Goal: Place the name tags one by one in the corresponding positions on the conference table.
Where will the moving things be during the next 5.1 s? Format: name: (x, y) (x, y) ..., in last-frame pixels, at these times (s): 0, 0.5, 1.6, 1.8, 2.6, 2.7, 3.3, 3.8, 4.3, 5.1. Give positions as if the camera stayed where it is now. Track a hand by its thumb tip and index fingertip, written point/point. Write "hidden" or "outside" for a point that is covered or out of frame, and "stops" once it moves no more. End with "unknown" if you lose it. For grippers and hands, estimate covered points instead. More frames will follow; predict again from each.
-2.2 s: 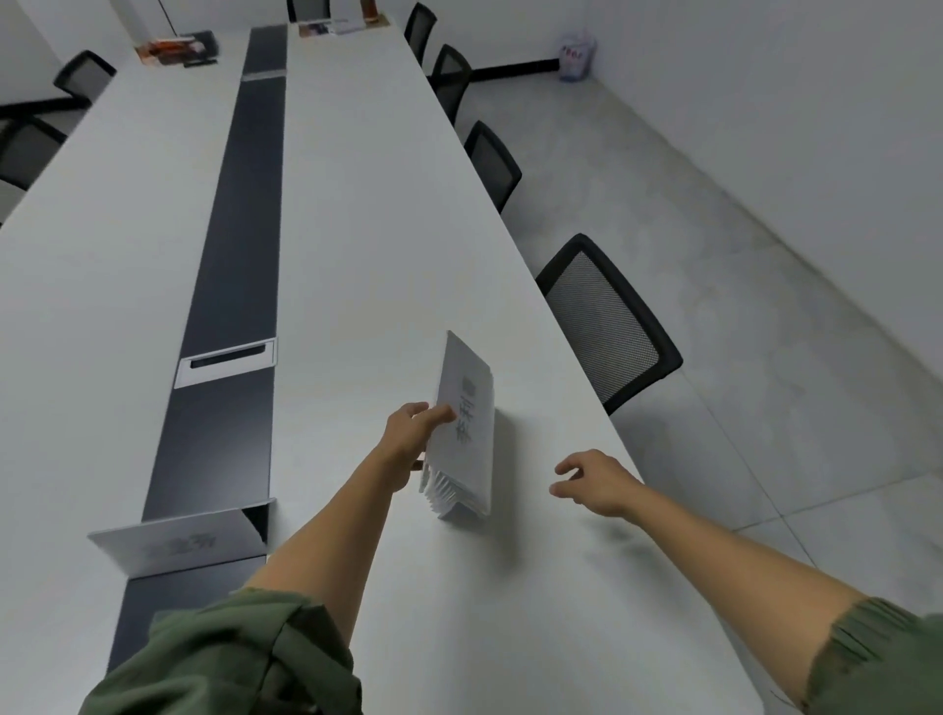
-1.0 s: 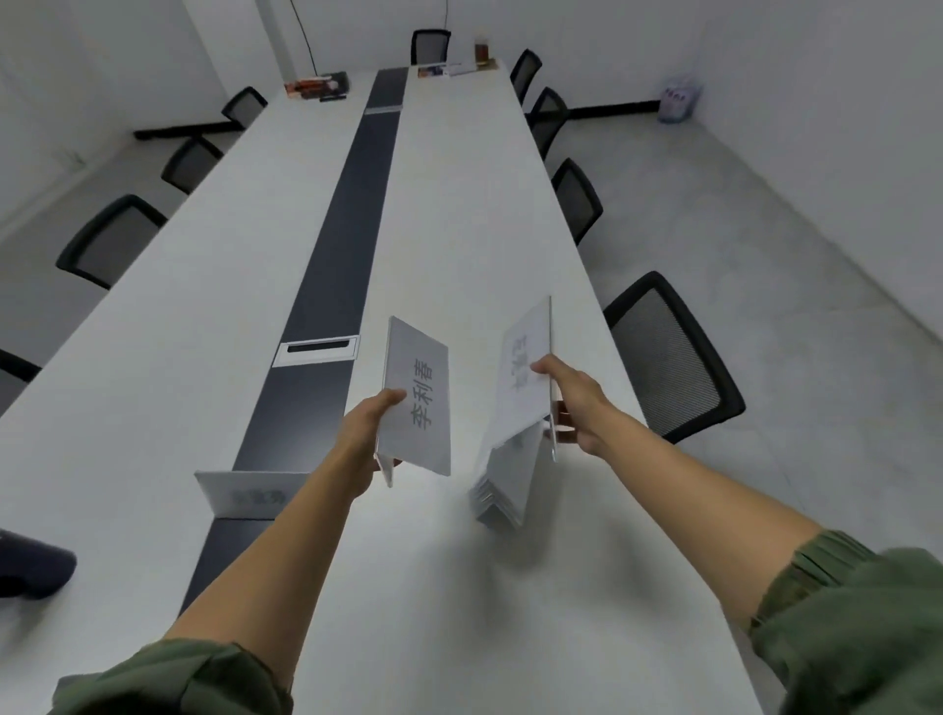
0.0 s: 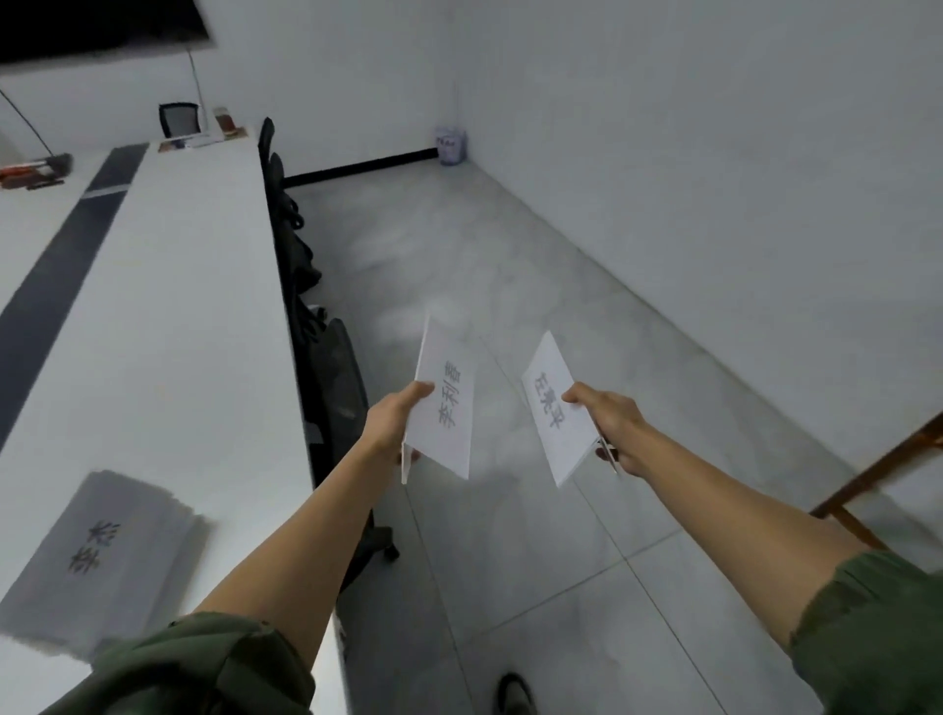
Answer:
white name tag 李利春: (442, 397) (477, 279) (298, 197) (262, 216) (201, 292) (190, 305) (124, 335) (122, 336) (131, 319) (116, 352)
white name tag 左亮平: (558, 407) (560, 284) (346, 202) (302, 205) (209, 276) (205, 286) (170, 308) stops
left hand: (435, 385)/(435, 404) (477, 259)/(469, 286) (294, 187)/(292, 214) (256, 214)/(257, 233) (200, 297)/(191, 325) (192, 311)/(179, 339) (129, 335)/(114, 367) (126, 338)/(113, 369) (149, 334)/(140, 351) (197, 452)/(185, 470)
right hand: (566, 398)/(572, 416) (566, 268)/(567, 280) (350, 187)/(345, 188) (300, 184)/(298, 194) (196, 256)/(201, 267) (194, 266)/(194, 275) (159, 292)/(150, 296) (160, 292)/(152, 297) (140, 282)/(121, 285) (133, 363)/(111, 372)

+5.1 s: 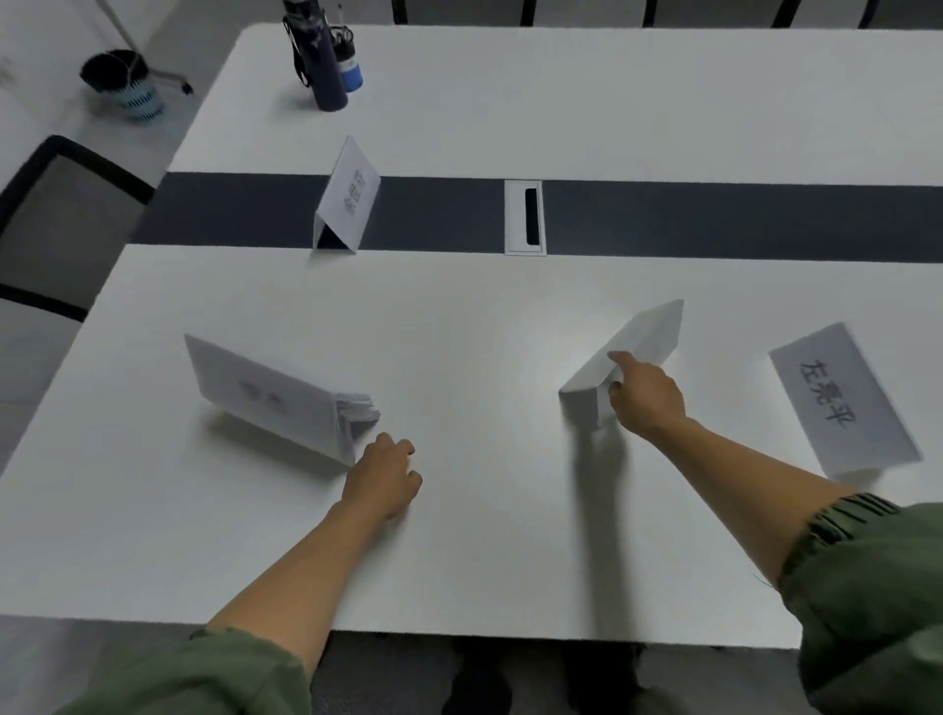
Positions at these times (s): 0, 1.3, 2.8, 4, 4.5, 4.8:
white name tag 李利春: (626, 361) (454, 347) (464, 343) stops
white name tag 左亮平: (843, 401) (843, 401) (843, 401) outside outside outside
left hand: (411, 467)/(409, 446) (406, 455)/(402, 432) (787, 490)/(775, 460) (911, 391)/(884, 375) (920, 357)/(881, 342) (939, 369)/(907, 338)
right hand: (617, 379)/(614, 350) (455, 342)/(462, 321) outside outside outside outside

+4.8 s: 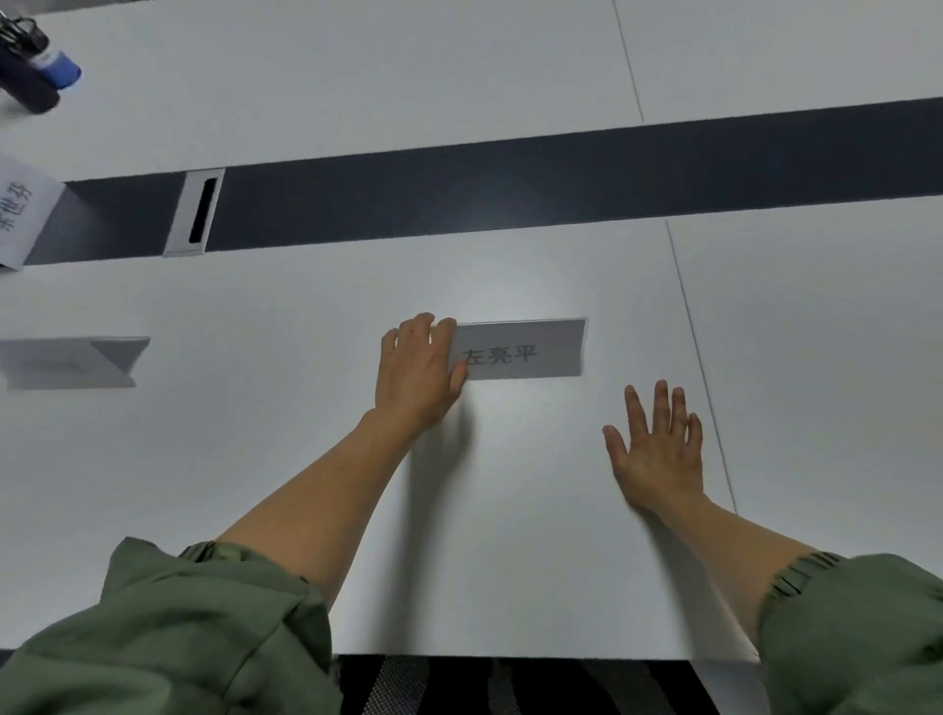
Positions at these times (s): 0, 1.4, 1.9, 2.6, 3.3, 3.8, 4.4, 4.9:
white name tag 左亮平: (510, 349) hidden hidden hidden hidden (539, 332) stops
left hand: (461, 357)/(446, 323) outside outside outside outside outside outside outside
right hand: (613, 430)/(638, 389) outside outside outside outside outside outside outside

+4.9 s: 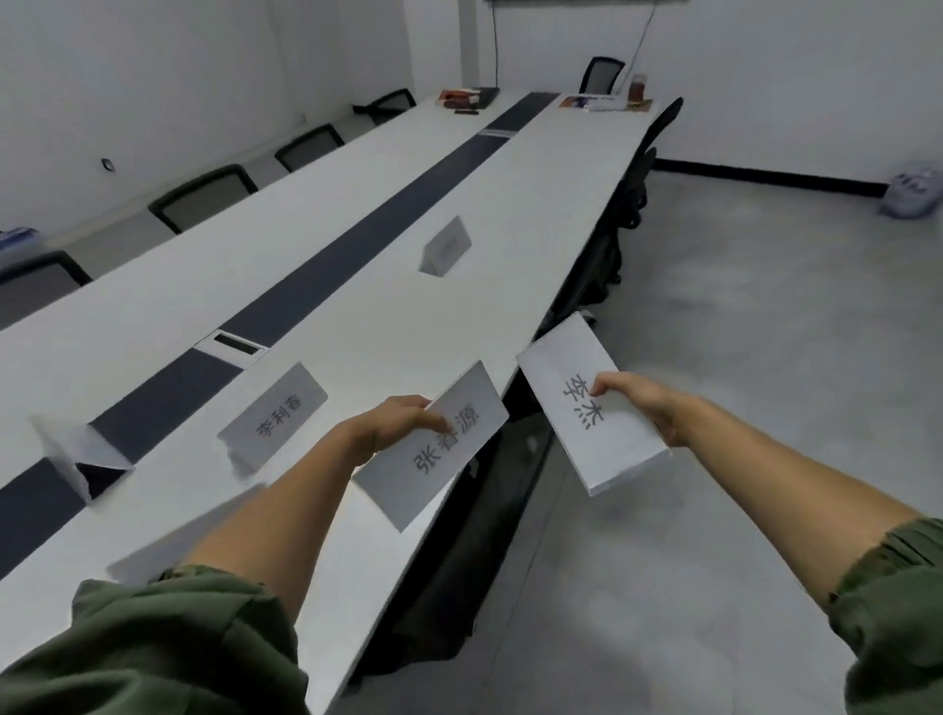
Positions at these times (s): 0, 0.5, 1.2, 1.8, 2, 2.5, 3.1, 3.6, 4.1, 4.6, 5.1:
white name tag 李杰: (591, 404) (790, 372) (918, 275) (860, 182) (836, 148) (758, 109) (662, 97) (610, 118) (582, 140) (576, 145) (579, 132)
white name tag 张春源: (435, 445) (658, 348) (806, 231) (787, 165) (770, 134) (728, 90) (645, 105) (591, 131) (567, 151) stops
left hand: (449, 431)/(445, 425) (677, 337)/(660, 342) (828, 223)/(813, 230) (797, 156)/(790, 161) (779, 124)/(769, 133) (736, 76)/(725, 91) (653, 90)/(642, 101) (601, 111)/(580, 126) (575, 131)/(556, 143) (569, 131)/(552, 146) (565, 132)/(552, 140)
right hand: (591, 395)/(587, 412) (799, 359)/(788, 372) (930, 254)/(924, 262) (871, 162)/(868, 168) (845, 129)/(841, 136) (767, 91)/(763, 97) (667, 81)/(667, 84) (615, 100)/(604, 107) (585, 125)/(576, 127) (579, 129)/(573, 133) (574, 118)/(565, 115)

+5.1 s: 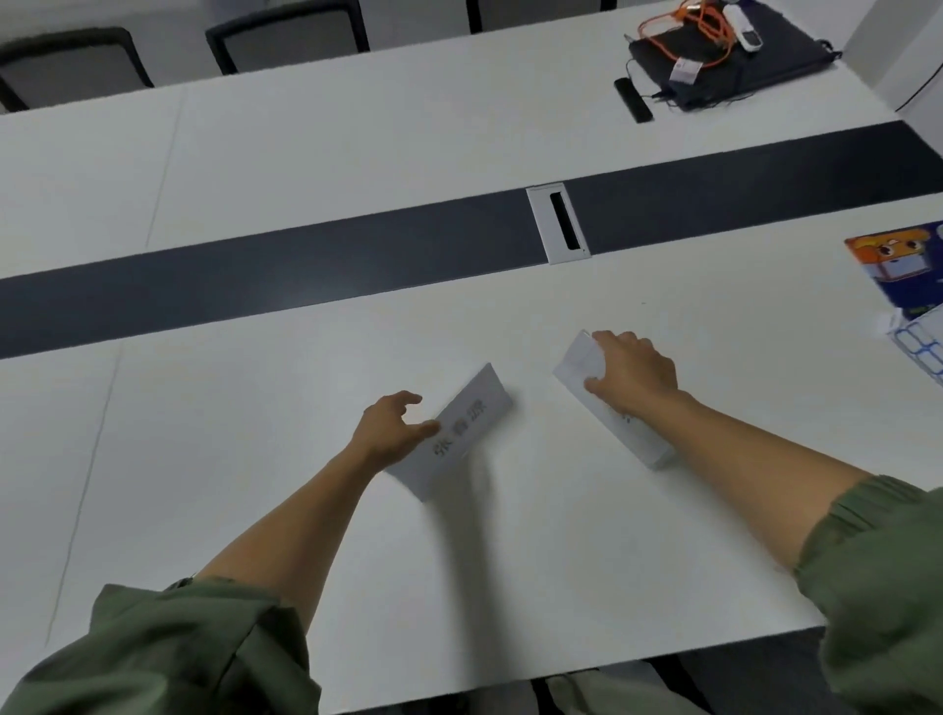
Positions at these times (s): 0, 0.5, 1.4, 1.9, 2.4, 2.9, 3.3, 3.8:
white name tag 张春源: (449, 431) (435, 439) (321, 443) (269, 434) (270, 431) stops
left hand: (438, 425)/(418, 399) (213, 554)/(208, 536) (184, 554)/(173, 525) (187, 553)/(178, 527) (183, 552)/(176, 526) (243, 554)/(249, 535) (468, 535)/(467, 512) (588, 434)/(583, 398)
right hand: (586, 378)/(600, 338) (431, 453)/(430, 403) (293, 444)/(319, 399) (237, 431)/(260, 404) (256, 433)/(274, 386) (452, 485)/(471, 470) (708, 520)/(715, 503) (838, 510)/(840, 498)

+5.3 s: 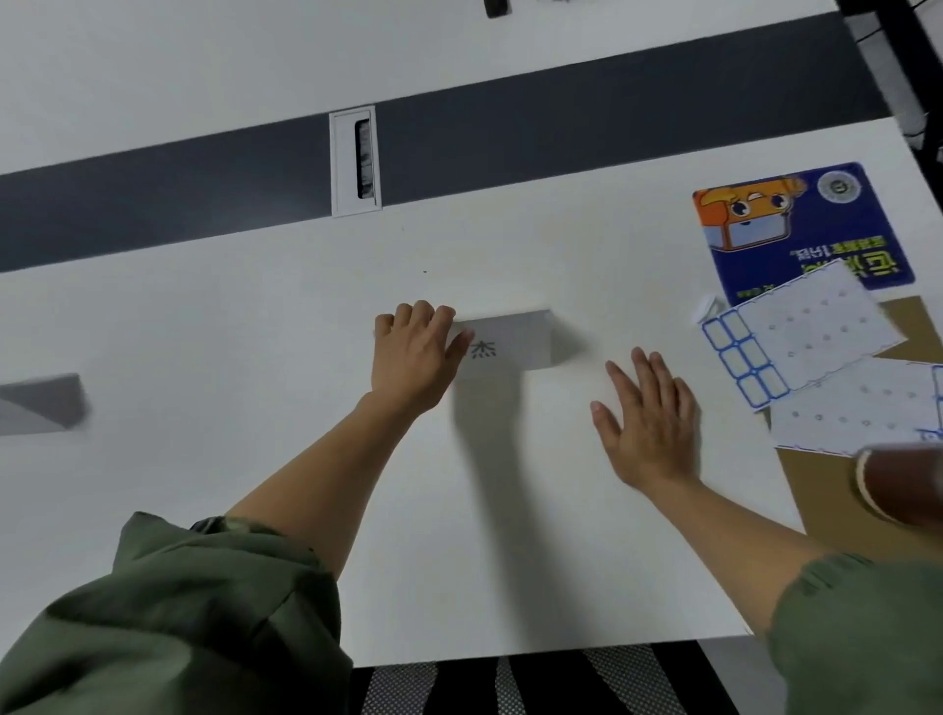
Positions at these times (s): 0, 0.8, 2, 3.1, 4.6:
left hand: (464, 330)/(441, 327) (259, 508)/(260, 491) outside outside outside
right hand: (602, 406)/(619, 368) (558, 466)/(566, 441) outside outside outside

